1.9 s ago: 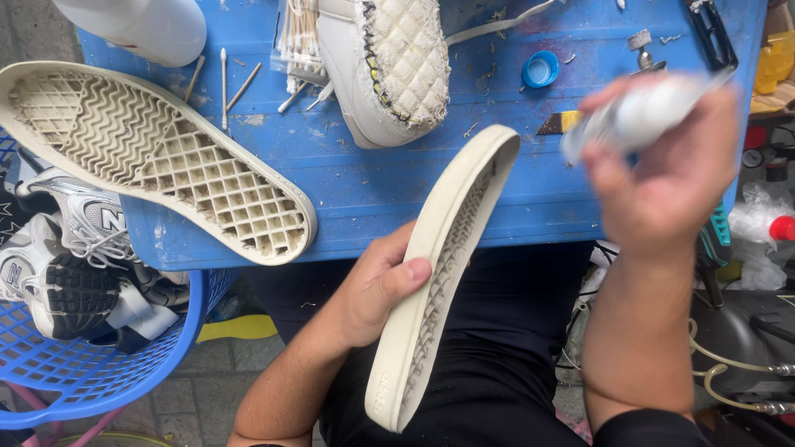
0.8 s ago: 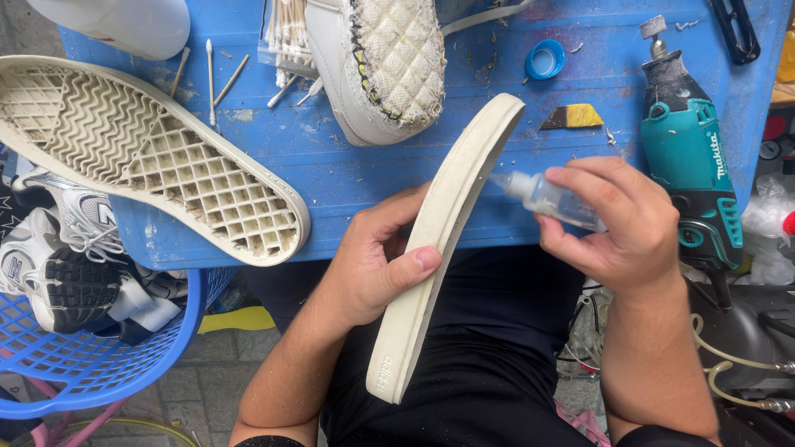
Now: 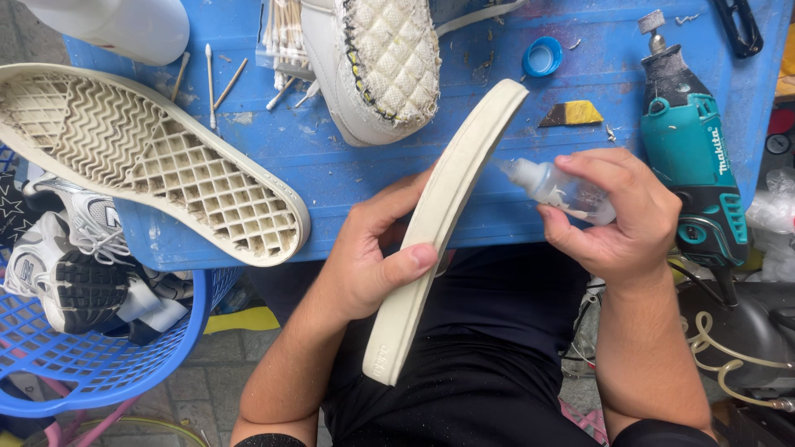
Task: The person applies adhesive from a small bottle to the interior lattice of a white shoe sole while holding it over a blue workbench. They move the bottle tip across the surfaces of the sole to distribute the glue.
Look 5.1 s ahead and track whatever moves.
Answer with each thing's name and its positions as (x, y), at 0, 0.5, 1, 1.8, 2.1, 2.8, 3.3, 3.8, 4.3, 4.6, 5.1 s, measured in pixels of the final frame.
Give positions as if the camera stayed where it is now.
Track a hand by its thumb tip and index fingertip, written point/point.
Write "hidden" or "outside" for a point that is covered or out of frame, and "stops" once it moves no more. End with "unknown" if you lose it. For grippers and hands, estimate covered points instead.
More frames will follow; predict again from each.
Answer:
cream rubber shoe sole: (437, 226) (430, 207) (419, 212) (428, 198) (426, 198) (425, 196) (421, 196) (425, 192) (422, 206) (419, 204) (421, 194)
small clear glue bottle: (562, 190) (559, 204) (541, 200) (540, 212) (539, 211) (531, 226) (528, 234) (516, 262) (531, 263) (531, 266) (524, 283)
left hand: (438, 253)/(448, 165) (394, 240)/(435, 149) (382, 239)/(432, 171) (395, 242)/(432, 166) (393, 246)/(437, 170) (384, 244)/(435, 178) (370, 242)/(428, 179) (360, 234)/(430, 195) (358, 216)/(440, 196) (351, 213)/(440, 190) (355, 207)/(432, 196)
right hand: (540, 198)/(568, 161) (537, 211)/(567, 170) (518, 209)/(543, 167) (522, 218)/(541, 182) (522, 217)/(540, 180) (514, 231)/(529, 196) (507, 243)/(523, 211) (511, 258)/(515, 230) (522, 261)/(528, 235) (524, 265)/(530, 239) (521, 280)/(520, 252)

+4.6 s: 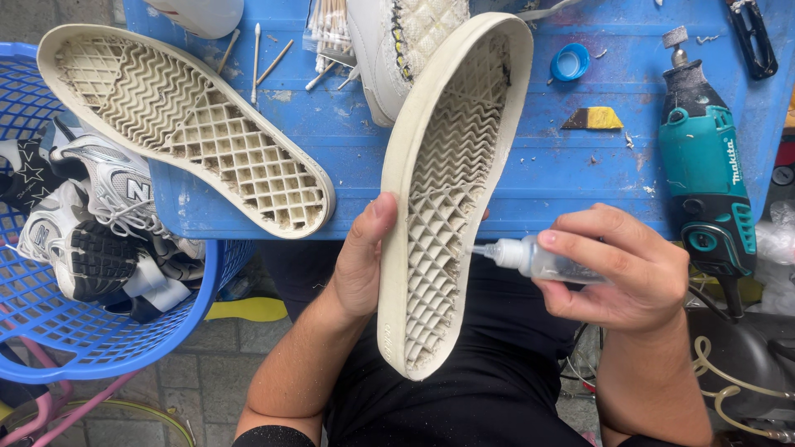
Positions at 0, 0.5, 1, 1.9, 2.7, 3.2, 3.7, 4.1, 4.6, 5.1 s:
cream rubber shoe sole: (445, 192) (446, 184) (445, 178) (432, 165) (402, 151) (357, 161) (348, 178) (347, 233) (332, 289) (359, 319)
small clear glue bottle: (547, 260) (538, 276) (536, 283) (530, 290) (526, 273) (527, 256) (534, 240) (541, 227) (538, 238) (537, 225)
left hand: (382, 193)/(463, 183) (384, 190)/(455, 189) (389, 196)/(447, 167) (384, 214)/(428, 165) (346, 235)/(404, 170) (330, 284)/(350, 184) (347, 260)/(375, 158) (364, 242)/(399, 145) (356, 328)/(373, 208) (411, 362)/(357, 284)
right hand: (539, 260)/(549, 232) (534, 275)/(538, 245) (535, 278)/(539, 251) (529, 285)/(530, 260) (525, 271)/(526, 246) (521, 254)/(526, 232) (526, 242)/(535, 215) (530, 235)/(541, 205) (529, 243)/(538, 211) (531, 230)/(538, 201)

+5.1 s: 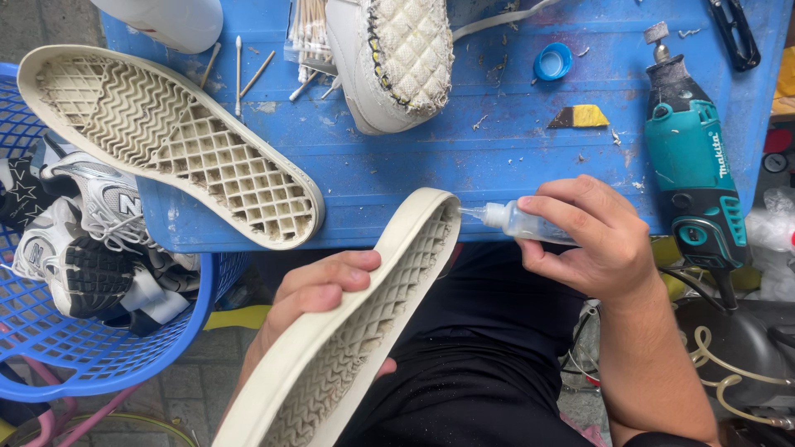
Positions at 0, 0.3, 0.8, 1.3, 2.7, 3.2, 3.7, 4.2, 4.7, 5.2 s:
cream rubber shoe sole: (350, 323) (379, 314) (381, 310) (390, 308) (405, 278) (416, 272) (439, 258) (438, 252) (440, 254) (445, 249)
small clear glue bottle: (528, 222) (535, 218) (546, 210) (543, 209) (546, 206) (541, 219) (562, 221) (564, 222) (554, 236) (549, 243)
left hand: (404, 363)/(345, 288) (418, 329)/(375, 304) (371, 302)/(382, 250) (316, 366)/(375, 281) (355, 302)/(422, 233) (371, 311)/(428, 242) (384, 324)/(439, 236) (385, 318)/(442, 239) (384, 319)/(444, 239) (388, 321)/(444, 231)
right hand: (523, 227)/(527, 198) (528, 225)/(534, 194) (535, 218)/(543, 185) (533, 218)/(542, 185) (533, 212)/(546, 182) (531, 226)/(541, 194) (550, 221)/(571, 193) (553, 226)/(572, 199) (546, 234)/(565, 208) (539, 241)/(554, 219)

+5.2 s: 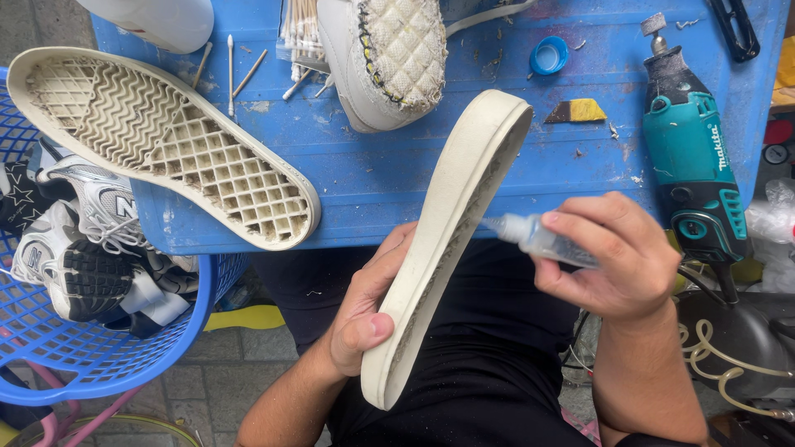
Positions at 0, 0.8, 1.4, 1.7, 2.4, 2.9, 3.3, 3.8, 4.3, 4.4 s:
cream rubber shoe sole: (441, 248) (439, 245) (443, 231) (446, 218) (416, 199) (418, 194) (383, 188) (376, 183) (342, 177) (343, 177)
small clear glue bottle: (547, 240) (557, 229) (532, 255) (524, 262) (514, 265) (513, 262) (514, 256) (507, 260) stops
left hand: (384, 322)/(440, 230) (384, 320)/(442, 227) (390, 316)/(445, 213) (393, 322)/(442, 207) (374, 301)/(419, 194) (395, 287)/(413, 191) (377, 289)/(398, 205) (379, 301)/(410, 228) (347, 290)/(364, 198) (347, 287)/(365, 199)
right hand: (537, 238)/(551, 216) (546, 227)/(562, 201) (528, 251)/(534, 231) (519, 258)/(526, 239) (512, 260)/(514, 240) (513, 260)/(510, 240) (513, 252)/(510, 232) (507, 257)/(505, 235) (504, 260)/(503, 235) (505, 255)/(507, 229)

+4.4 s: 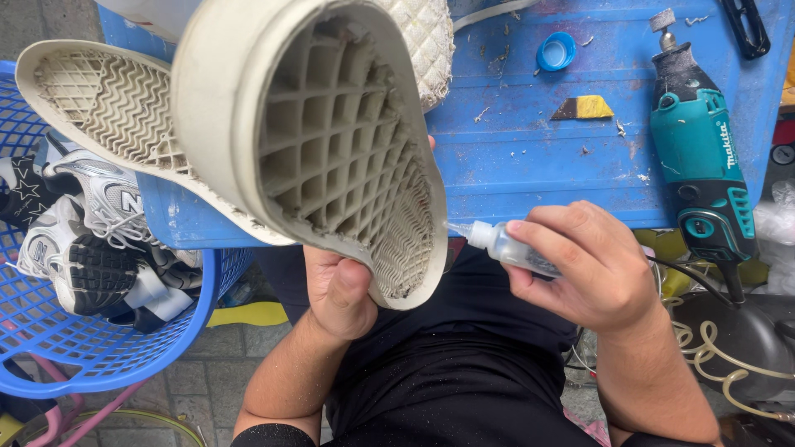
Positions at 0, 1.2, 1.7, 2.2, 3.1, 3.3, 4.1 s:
cream rubber shoe sole: (348, 168) (288, 303) (327, 312) (364, 317) (341, 313) (350, 311) (377, 307)
small clear glue bottle: (514, 247) (521, 240) (509, 240) (516, 226) (525, 209) (521, 225) (518, 239)
left hand: (353, 278)/(370, 190) (253, 285)/(335, 190) (268, 260)/(347, 236) (290, 329)/(350, 288) (319, 327)/(277, 281) (337, 405)/(243, 295) (426, 397)/(304, 358)
right hand: (512, 247)/(515, 221) (513, 243)/(520, 212) (500, 250)/(508, 215) (507, 236)/(517, 200) (521, 219)/(528, 185) (512, 236)/(520, 201) (516, 246)/(522, 211)

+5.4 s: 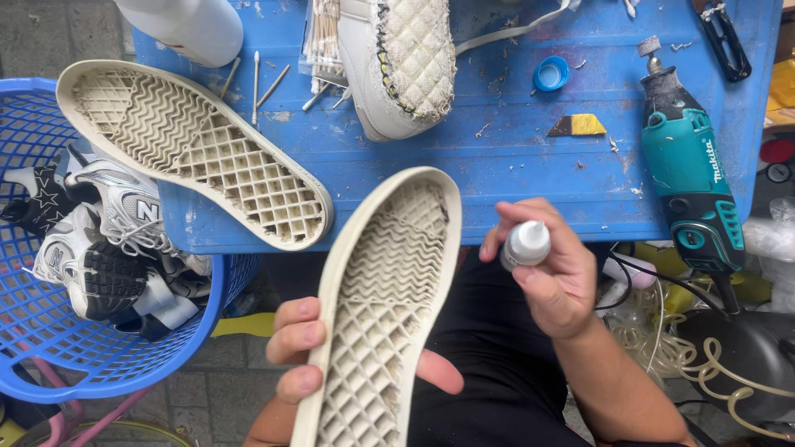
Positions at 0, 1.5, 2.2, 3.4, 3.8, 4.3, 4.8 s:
cream rubber shoe sole: (379, 310) (346, 236) (264, 40) (282, 43) stops
cream rubber shoe sole: (195, 149) (195, 149) (195, 149) (211, 162) (116, 209) (371, 260) (482, 320)
small clear glue bottle: (525, 246) (526, 238) (538, 224) (540, 223) (533, 225) (567, 183) (517, 35)
left hand: (468, 385)/(362, 366) (363, 371)/(277, 256) (319, 74)/(229, 27) (150, 165)/(151, 166) (53, 267)/(32, 179) (298, 242)/(325, 184) (448, 283)/(457, 266)
right hand: (514, 268)/(511, 212) (488, 268)/(493, 227) (501, 246)/(510, 223) (499, 246)/(503, 223) (483, 248)/(500, 227) (523, 192)/(544, 161) (484, 62)/(524, 11)

